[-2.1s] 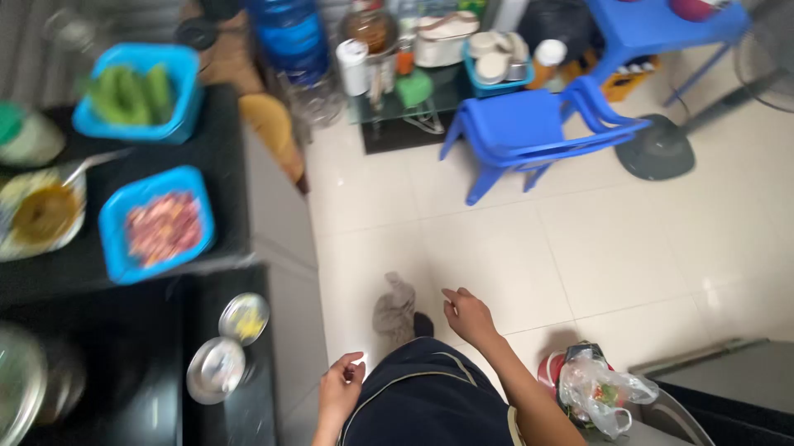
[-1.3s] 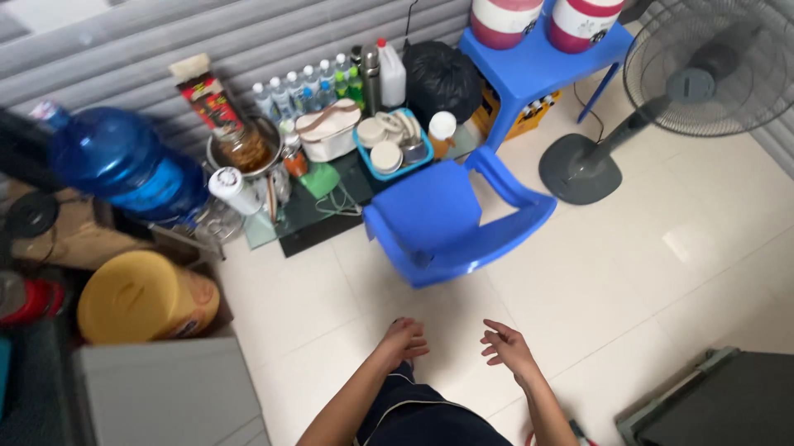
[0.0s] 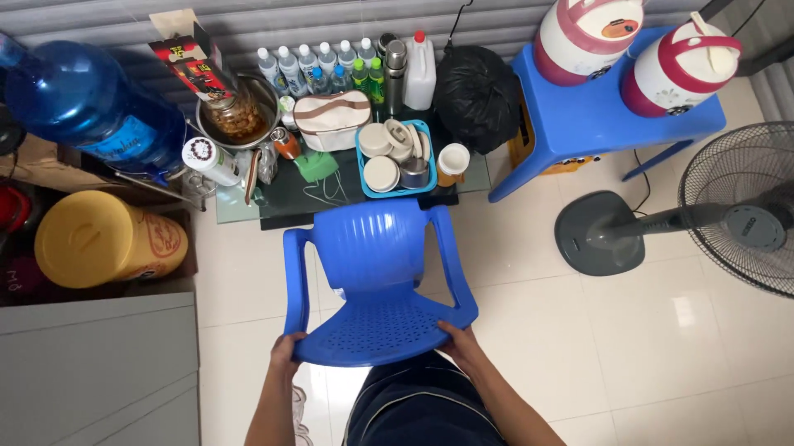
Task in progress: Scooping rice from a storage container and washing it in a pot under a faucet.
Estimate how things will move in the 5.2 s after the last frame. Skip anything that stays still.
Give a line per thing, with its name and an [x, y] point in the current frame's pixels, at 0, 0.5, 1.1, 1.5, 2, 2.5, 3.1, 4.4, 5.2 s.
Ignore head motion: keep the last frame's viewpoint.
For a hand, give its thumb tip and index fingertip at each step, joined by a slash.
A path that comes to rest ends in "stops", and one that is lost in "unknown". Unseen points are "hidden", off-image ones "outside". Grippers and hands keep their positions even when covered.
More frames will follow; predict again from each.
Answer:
blue plastic chair: [376, 285] [362, 283] [349, 254] stops
white rice paddle: [712, 47] [712, 47] [712, 47] [712, 47] [699, 34] outside [676, 41] [718, 70] [726, 69]
red and white rice cooker lid: [701, 56] [701, 56] [701, 56] [701, 56] [701, 56] [701, 56] [694, 49] [793, 15] [793, 15]
left hand: [303, 332]/[305, 330] [306, 300]/[277, 298] [509, 266]/[502, 249] [516, 194]/[508, 183] [565, 123]/[559, 111] [576, 114]/[567, 106] [586, 104]/[578, 97] [651, 67]/[646, 61] [675, 50]/[658, 45]
right hand: [439, 323]/[443, 312] [501, 306]/[495, 320] [621, 231]/[612, 232] [642, 116]/[636, 118] [711, 27]/[710, 28] [677, 1]/outside [678, 40]/[694, 50] [726, 62]/[733, 62] [721, 68]/[741, 57]

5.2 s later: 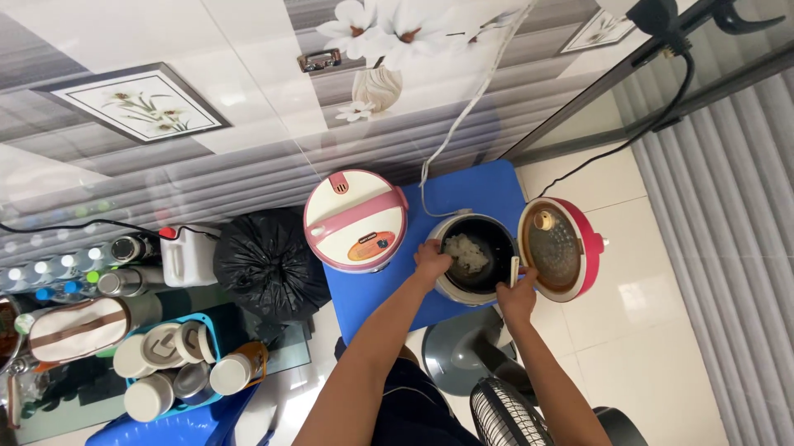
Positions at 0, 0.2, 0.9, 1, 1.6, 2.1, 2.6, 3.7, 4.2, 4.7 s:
white rice paddle: [514, 275] [511, 302] [534, 306] [531, 307] [403, 283] [251, 401] outside outside outside outside
dark inner cooker pot: [476, 255] [478, 258] [479, 261] [462, 273] [270, 380] outside outside outside outside outside
left hand: [449, 263]/[440, 244] [451, 263]/[442, 245] [442, 280]/[429, 259] [422, 301]/[409, 273] [264, 438]/[259, 426] outside outside outside outside outside
right hand: [501, 284]/[522, 270] [499, 285]/[520, 274] [512, 289]/[528, 280] [500, 297]/[512, 280] [296, 340]/[292, 330] outside outside outside outside outside

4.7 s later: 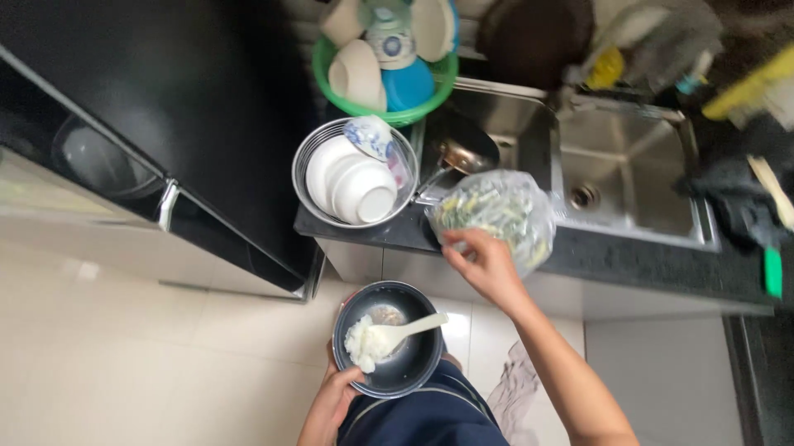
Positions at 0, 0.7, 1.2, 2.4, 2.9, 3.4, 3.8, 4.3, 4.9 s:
white rice paddle: [402, 332] [402, 332] [402, 332] [402, 332] [402, 332] [542, 323] [537, 325] [600, 317] [632, 269]
dark inner cooker pot: [387, 338] [402, 309] [387, 320] [514, 344] [579, 323] [625, 311] [644, 310] [636, 293] [619, 293]
small white bowl with blue pattern: [370, 136] [367, 134] [392, 111] [633, 254] [650, 257] [688, 252] stops
left hand: [361, 371]/[348, 332] [394, 346]/[364, 323] [376, 359]/[354, 335] [492, 375]/[483, 348] [565, 351]/[535, 314] [603, 326]/[566, 281] [618, 329]/[592, 272] [615, 315]/[581, 266] [603, 314]/[562, 273]
right hand: [447, 251]/[445, 234] [365, 155]/[379, 119] [390, 141]/[411, 115] [659, 267]/[646, 265] [677, 269]/[661, 264] [669, 325]/[662, 286] [642, 325]/[638, 313] [707, 319]/[700, 301] [709, 284]/[709, 272]

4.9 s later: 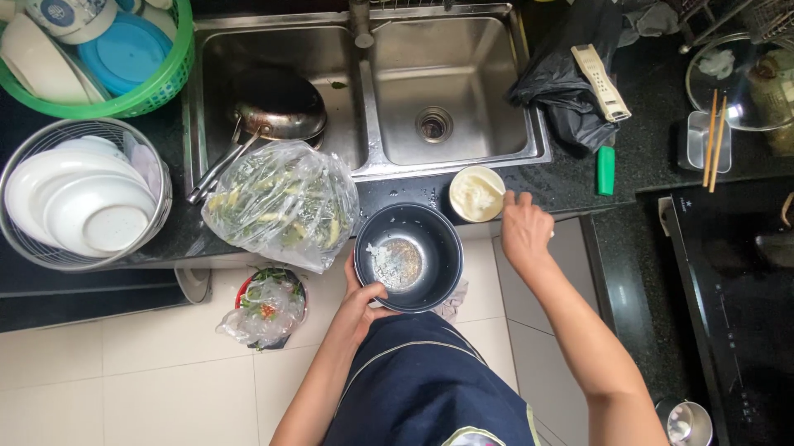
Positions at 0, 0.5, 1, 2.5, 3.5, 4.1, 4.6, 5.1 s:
white rice paddle: [490, 195] [487, 220] [434, 258] [436, 261] [412, 276] [433, 280] [414, 301] [417, 282]
dark inner cooker pot: [408, 258] [414, 251] [431, 266] [422, 276] [436, 285] [421, 289] stops
left hand: [382, 291]/[355, 247] [391, 285]/[358, 241] [402, 296]/[376, 237] [389, 303]/[370, 237] [398, 318]/[381, 248] [383, 315]/[369, 250] [384, 316]/[368, 248] [379, 321]/[369, 252]
right hand: [515, 215]/[514, 203] [514, 247]/[518, 224] [461, 290]/[460, 270] [468, 287]/[463, 259] [448, 307]/[443, 288] [465, 300]/[466, 286] [450, 318]/[441, 298] [447, 303]/[441, 284]

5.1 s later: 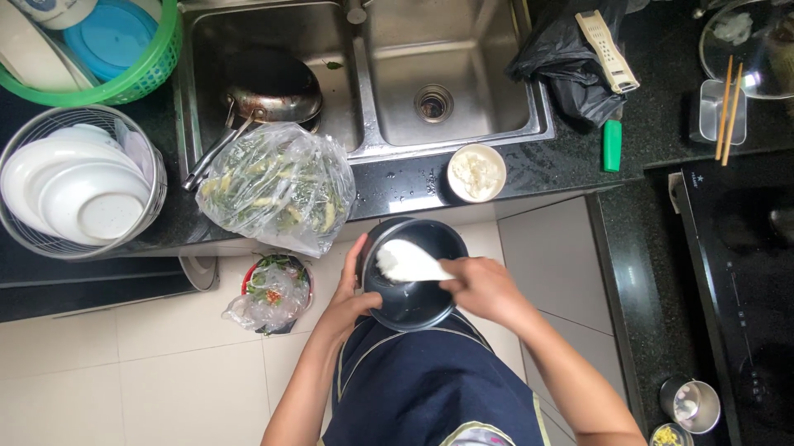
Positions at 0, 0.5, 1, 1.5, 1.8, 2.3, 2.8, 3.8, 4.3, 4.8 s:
white rice paddle: [416, 264] [492, 184] [506, 170] [489, 171] [498, 187] [507, 180] [351, 254] outside outside outside
dark inner cooker pot: [414, 274] [403, 264] [393, 262] [391, 264] [374, 274] [324, 344] outside outside outside outside
small white bowl with blue pattern: [476, 172] [476, 172] [476, 172] [476, 172] [474, 172] [481, 169] [351, 269] outside outside outside
left hand: [377, 303]/[366, 234] [374, 292]/[350, 241] [367, 294]/[341, 245] [364, 296]/[335, 250] [355, 312]/[318, 271] [330, 403]/[286, 375] outside outside outside outside
right hand: [446, 284]/[440, 265] [515, 220]/[513, 191] [530, 202]/[523, 179] [501, 211]/[501, 181] [499, 172]/[512, 168] [501, 162]/[491, 162] [332, 254]/[321, 254] outside outside outside

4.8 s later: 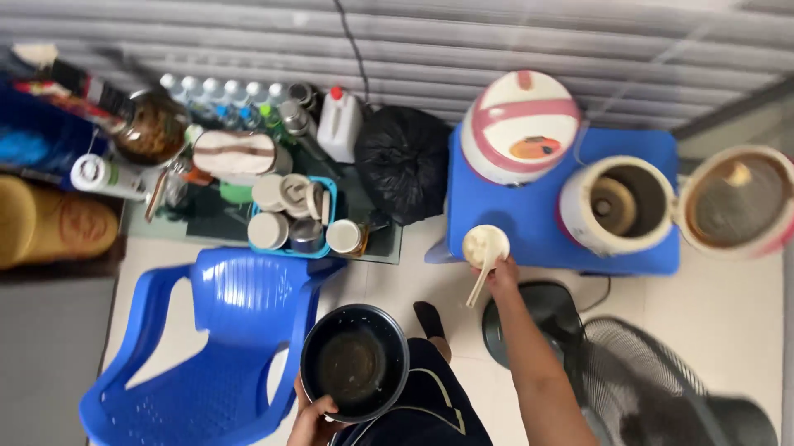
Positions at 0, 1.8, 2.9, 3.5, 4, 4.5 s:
dark inner cooker pot: [355, 363] outside outside outside outside outside
left hand: [332, 403]/[309, 360] outside outside outside outside outside
right hand: [496, 253]/[494, 244] [317, 314]/[317, 313] outside outside outside outside

